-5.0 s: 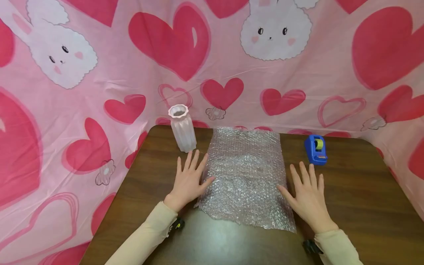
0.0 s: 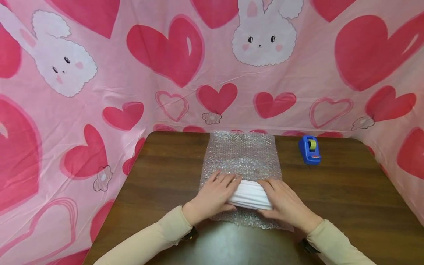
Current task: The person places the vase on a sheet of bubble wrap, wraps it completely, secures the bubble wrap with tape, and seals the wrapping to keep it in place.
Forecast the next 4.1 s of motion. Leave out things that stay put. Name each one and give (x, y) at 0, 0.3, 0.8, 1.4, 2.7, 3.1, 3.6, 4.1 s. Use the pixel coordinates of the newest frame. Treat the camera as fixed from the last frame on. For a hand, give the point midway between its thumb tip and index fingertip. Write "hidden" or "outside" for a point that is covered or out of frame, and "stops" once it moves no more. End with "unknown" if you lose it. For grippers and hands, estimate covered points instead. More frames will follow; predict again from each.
white ribbed vase: (244, 194) (244, 200) (244, 203) (243, 203) (243, 199) (243, 198) (242, 196) (241, 192)
left hand: (239, 195) (237, 201) (236, 207) (233, 206) (237, 204) (238, 203) (238, 199) (238, 195)
right hand: (259, 199) (257, 204) (256, 208) (256, 206) (250, 203) (249, 201) (249, 199) (246, 205)

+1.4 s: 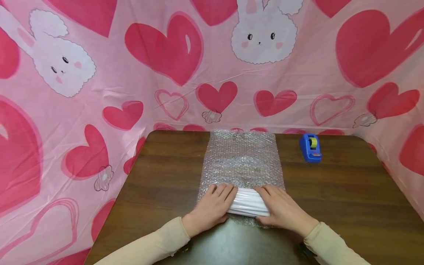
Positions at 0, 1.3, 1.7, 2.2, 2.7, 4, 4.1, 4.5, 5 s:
white ribbed vase: (244, 202) (243, 198) (244, 197) (243, 195) (241, 191) stops
left hand: (234, 205) (237, 203) (239, 202) (238, 198) (239, 194) (241, 190) (241, 194) (241, 198) (240, 193)
right hand: (256, 205) (250, 202) (249, 200) (250, 198) (247, 204) (250, 194) stops

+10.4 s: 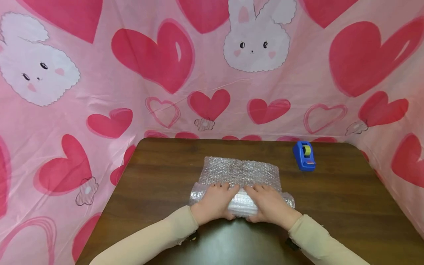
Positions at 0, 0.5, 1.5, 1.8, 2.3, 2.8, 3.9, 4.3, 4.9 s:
right hand: (246, 206) (252, 204) (246, 207) (249, 203) (250, 202) (248, 202) (252, 204) (251, 202) (252, 200)

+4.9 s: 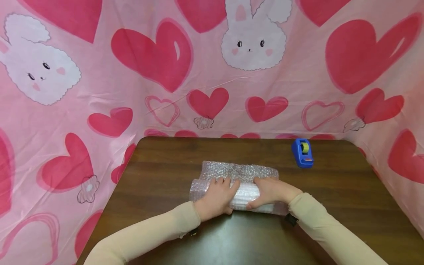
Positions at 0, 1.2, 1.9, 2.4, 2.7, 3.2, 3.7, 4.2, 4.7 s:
white ribbed vase: (241, 196) (242, 198) (240, 192) (240, 188) (240, 187) (240, 194) (239, 189) (240, 187) (239, 185)
left hand: (236, 199) (237, 200) (233, 198) (231, 192) (231, 192) (233, 199) (231, 193) (231, 190) (228, 185)
right hand: (250, 196) (249, 201) (248, 197) (247, 189) (250, 193) (251, 197) (250, 193) (249, 191) (248, 185)

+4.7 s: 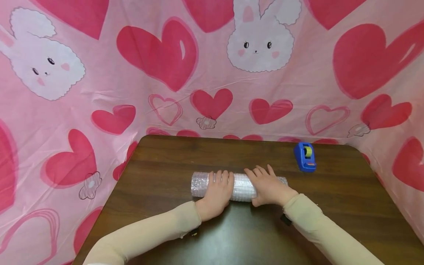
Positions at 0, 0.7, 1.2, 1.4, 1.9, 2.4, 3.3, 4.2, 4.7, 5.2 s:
white ribbed vase: (241, 187) (242, 188) (242, 196) (242, 195) (243, 193) (243, 191) (244, 193) (243, 196) (243, 195) (243, 191)
bubble wrap sheet: (240, 187) (241, 188) (242, 196) (242, 195) (243, 193) (243, 191) (242, 193) (243, 196) (243, 196) (243, 191)
left hand: (229, 187) (233, 191) (234, 198) (234, 199) (236, 190) (238, 192) (236, 195) (236, 198) (236, 195) (237, 191)
right hand: (250, 187) (252, 193) (250, 198) (251, 199) (251, 197) (251, 195) (251, 197) (252, 198) (250, 200) (252, 195)

